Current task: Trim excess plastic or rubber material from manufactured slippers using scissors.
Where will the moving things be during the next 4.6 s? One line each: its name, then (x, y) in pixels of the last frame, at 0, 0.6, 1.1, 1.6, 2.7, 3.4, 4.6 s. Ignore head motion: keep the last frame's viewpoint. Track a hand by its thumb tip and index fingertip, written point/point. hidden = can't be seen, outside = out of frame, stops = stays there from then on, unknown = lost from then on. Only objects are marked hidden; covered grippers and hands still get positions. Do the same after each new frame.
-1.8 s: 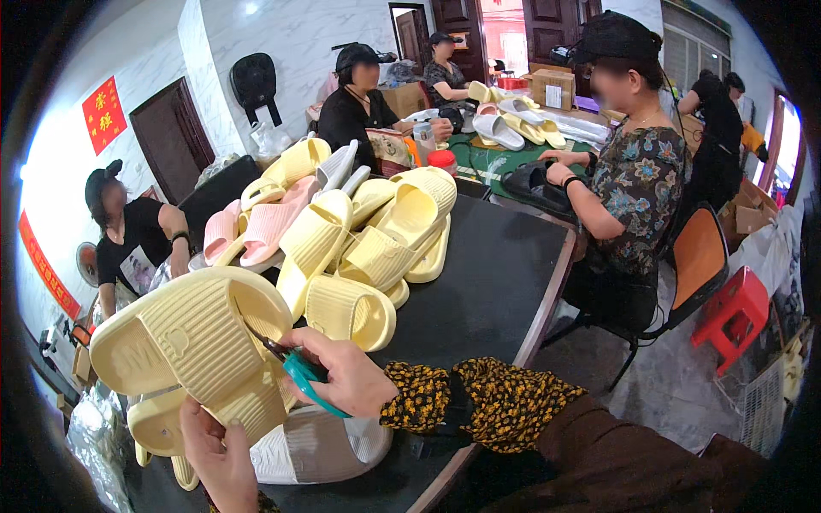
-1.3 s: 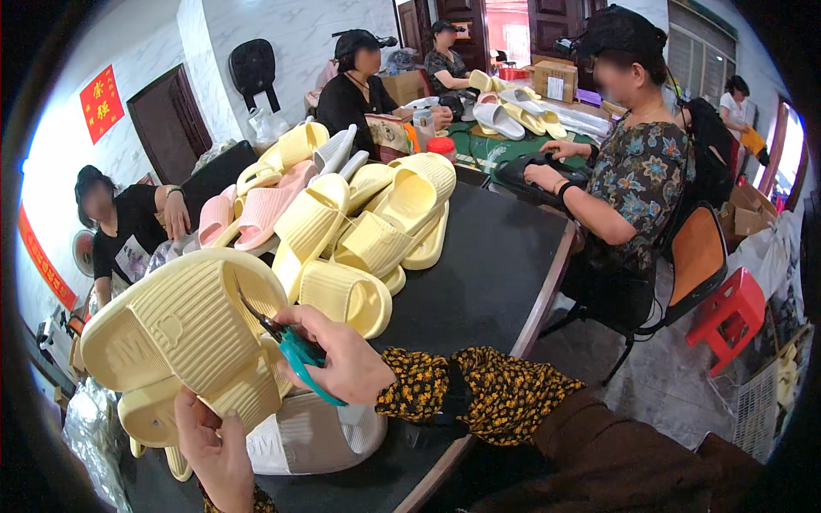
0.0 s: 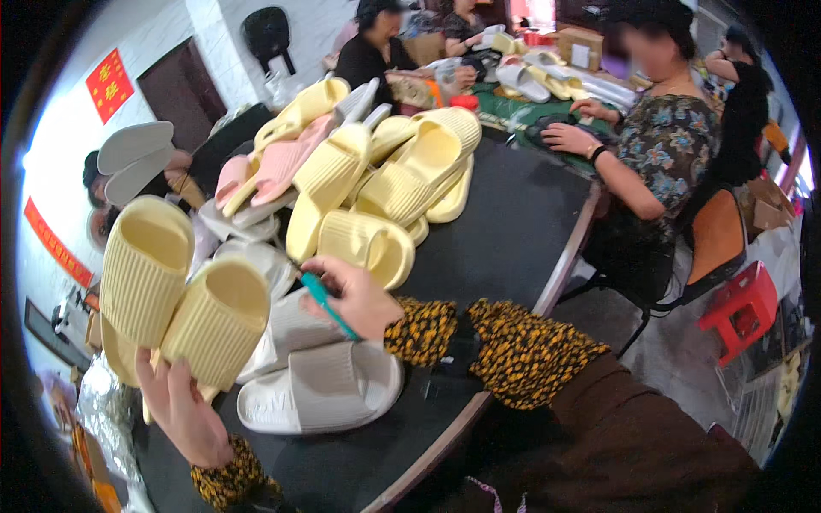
teal-handled scissors: (312, 285) (314, 289) (301, 297) hidden (301, 292) (325, 270) (321, 285)
pair of yellow slippers: (180, 301) (183, 308) (197, 224) (496, 142) (470, 209) stops
left hand: (177, 364)/(151, 336) (161, 360)/(149, 322) (154, 296)/(145, 246) (473, 154)/(454, 117) (275, 344)/(271, 317) (289, 374)/(278, 348) (332, 402)/(315, 365)

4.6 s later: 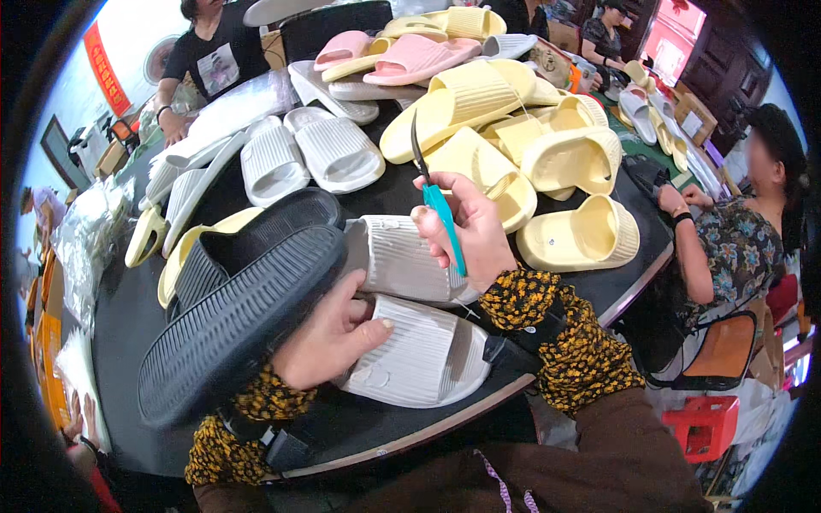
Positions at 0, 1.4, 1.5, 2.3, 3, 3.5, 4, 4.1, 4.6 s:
teal-handled scissors: (431, 192) (406, 204) (403, 205) (423, 176) (406, 127) (383, 157) (374, 153) (369, 151) (353, 161)
black ribbed slipper: (244, 327) (264, 272) (259, 273) (319, 245) (295, 263) stops
black ribbed slipper: (250, 241) (173, 242) (175, 239) (364, 127) (345, 136) stops
thin clear plastic tie: hidden hidden hidden hidden hidden (281, 155) (302, 145) (302, 145) (295, 151)
left hand: (383, 325)/(370, 274) (187, 285)/(183, 281) (186, 283)/(181, 282) (286, 130)/(289, 140) (258, 154)/(267, 154) (254, 157)/(265, 157) (276, 168)/(285, 166) (276, 168)/(285, 166) (265, 171)/(275, 168)
right hand: (412, 215)/(418, 187) (401, 217)/(409, 183) (398, 217)/(408, 183) (411, 188)/(424, 154) (386, 154)/(375, 129) (389, 171)/(390, 128) (390, 168)/(388, 123) (386, 166)/(383, 125) (372, 168)/(377, 146)

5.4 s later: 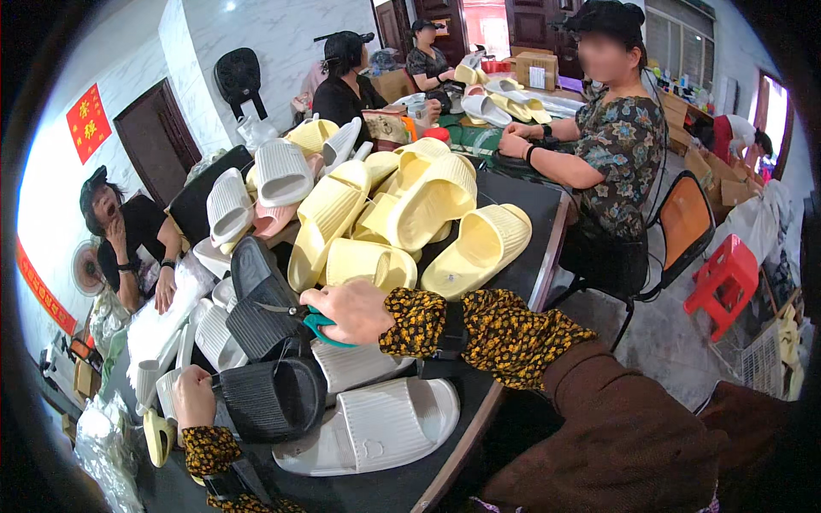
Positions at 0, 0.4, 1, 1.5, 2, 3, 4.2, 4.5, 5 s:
teal-handled scissors: (309, 317) (317, 306) (327, 309) (325, 304) (326, 317) (314, 331) (302, 330) stops
black ribbed slipper: (266, 400) (266, 400) (266, 400) (266, 400) (266, 400) (242, 384) (228, 380) (206, 400) (237, 449)
black ribbed slipper: (263, 301) (263, 301) (263, 301) (263, 301) (263, 301) (263, 301) (209, 290) (176, 314) (222, 373)
thin clear plastic tie: (231, 376) (242, 450) outside hidden hidden hidden hidden hidden hidden
left hand: (201, 377)/(201, 378) (167, 403)/(169, 401) outside outside outside (217, 396)/(213, 382) (191, 336)/(183, 330) (162, 356)/(153, 358) (194, 408)/(192, 406)
right hand: (321, 325)/(310, 302) (323, 317)/(316, 298) (325, 325)/(309, 294) (326, 319)/(311, 295) (329, 329)/(318, 304) (318, 342)/(311, 318) (313, 344)/(302, 316) stops

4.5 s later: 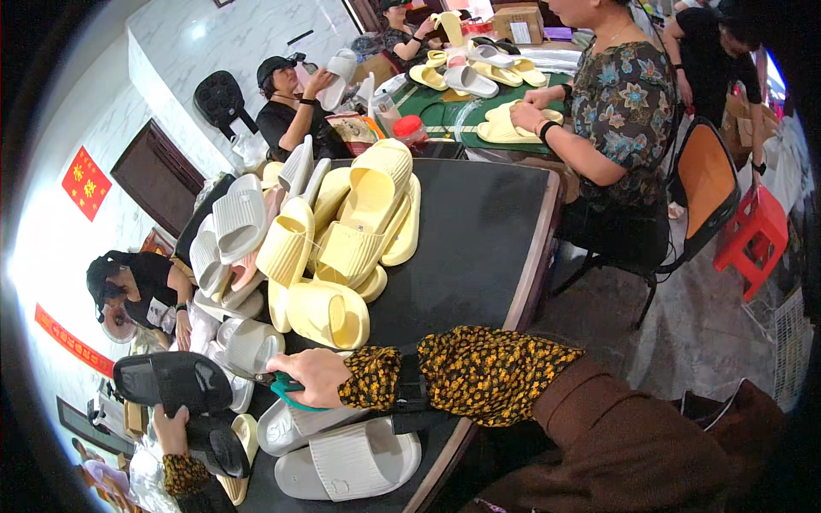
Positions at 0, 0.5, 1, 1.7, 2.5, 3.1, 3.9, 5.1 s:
teal-handled scissors: (278, 382) (278, 379) (282, 383) (289, 369) (294, 378) (294, 375) (291, 370) (281, 363)
black ribbed slipper: (216, 444) (246, 481) (224, 434) (243, 384) (252, 385) (250, 382) (247, 380) (253, 385)
black ribbed slipper: (173, 381) (221, 423) (178, 391) (178, 380) (184, 381) (182, 380) (174, 379) (171, 366)
left hand: (180, 407)/(173, 410) (215, 446)/(214, 444) (185, 428)/(184, 414) (199, 399)/(196, 385) (209, 401)/(200, 380) (210, 401)/(198, 377) (211, 400)/(192, 377) (203, 409)/(194, 391)
right hand: (286, 394)/(271, 368) (287, 391)/(273, 366) (291, 390)/(271, 368) (304, 384)/(285, 358) (308, 390)/(291, 366) (307, 384)/(291, 363) (305, 383)/(290, 359) (294, 377)/(275, 348)

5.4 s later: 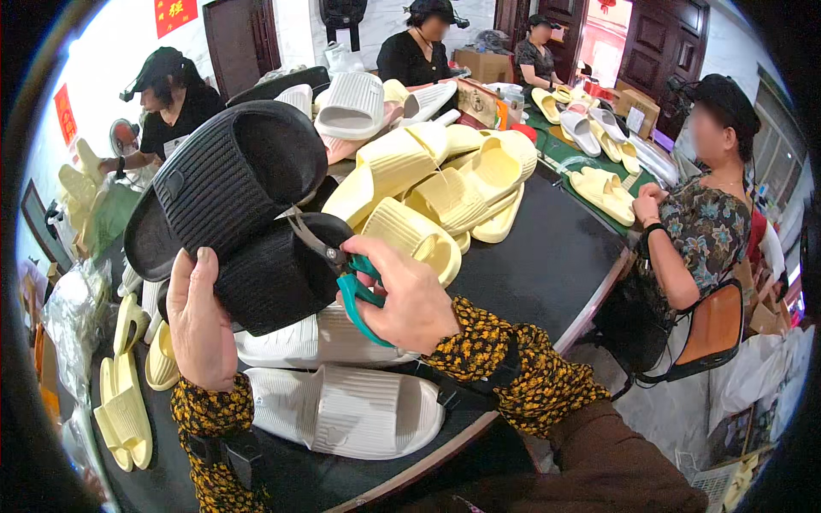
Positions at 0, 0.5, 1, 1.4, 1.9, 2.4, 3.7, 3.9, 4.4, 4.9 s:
teal-handled scissors: (344, 265) (334, 248) (330, 233) (334, 223) (337, 210) (420, 178) (541, 212) (510, 223) (449, 179) (365, 191)
black ribbed slipper: (272, 278) (263, 281) (267, 276) (268, 277) (263, 278) (273, 278) (226, 370) (237, 369) (263, 378) (241, 372)
black ribbed slipper: (224, 186) (231, 182) (235, 177) (239, 175) (239, 178) (243, 173) (360, 320) (360, 322) (357, 293) (321, 302)
left hand: (199, 256)/(205, 233) (201, 256)/(210, 227) (208, 257)/(218, 225) (221, 259)/(227, 224) (231, 262)/(237, 225) (224, 259)/(233, 225) (285, 428)/(296, 414) (283, 438)/(294, 423) (259, 445)/(210, 375) (229, 440)/(187, 372)
right hand: (347, 293)/(350, 245) (339, 280)/(342, 234) (329, 264)/(338, 214) (331, 259)/(344, 206) (338, 238)/(350, 192) (388, 197)/(413, 150) (524, 241)/(516, 193) (495, 244)/(485, 210) (442, 208)/(431, 178) (361, 229)/(347, 200)

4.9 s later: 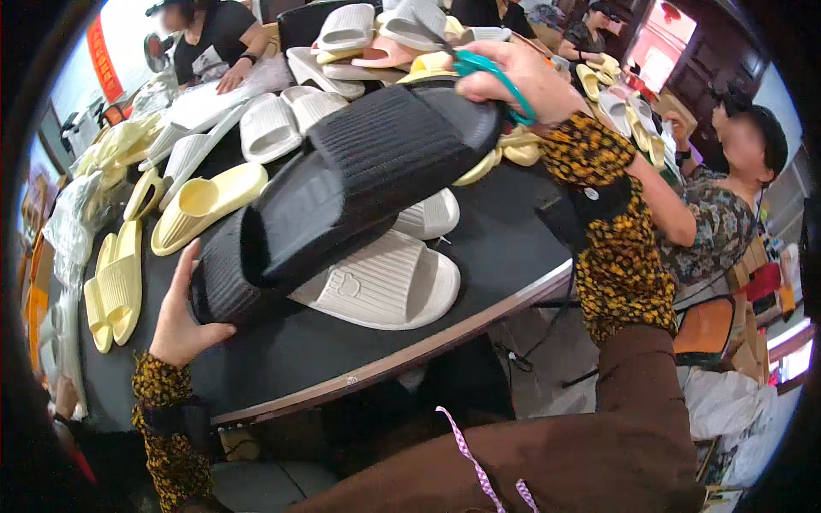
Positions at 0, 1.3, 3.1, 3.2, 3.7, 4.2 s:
teal-handled scissors: (467, 62) (467, 141) (593, 130) (584, 137) (614, 137) (581, 122)
black ribbed slipper: (250, 267) (253, 183) (431, 91) (428, 91) (439, 72) (439, 72)
black ribbed slipper: (378, 173) (354, 167) (511, 117) (506, 121) (516, 98) (516, 98)
white ribbed slipper: (378, 282) (362, 261) (503, 171) stops
white ribbed slipper: (423, 215) (433, 209) (552, 167) stops
left hand: (225, 331)/(195, 241) (302, 250)/(293, 227) (474, 184)/(479, 128) (460, 202)/(481, 132) (471, 166)/(496, 112) (513, 177)/(500, 160)
right hand: (457, 91)/(442, 70) (457, 148)/(451, 135) (580, 130)/(584, 122) (575, 136)/(578, 130) (599, 135)/(603, 124) (564, 121)/(564, 107)

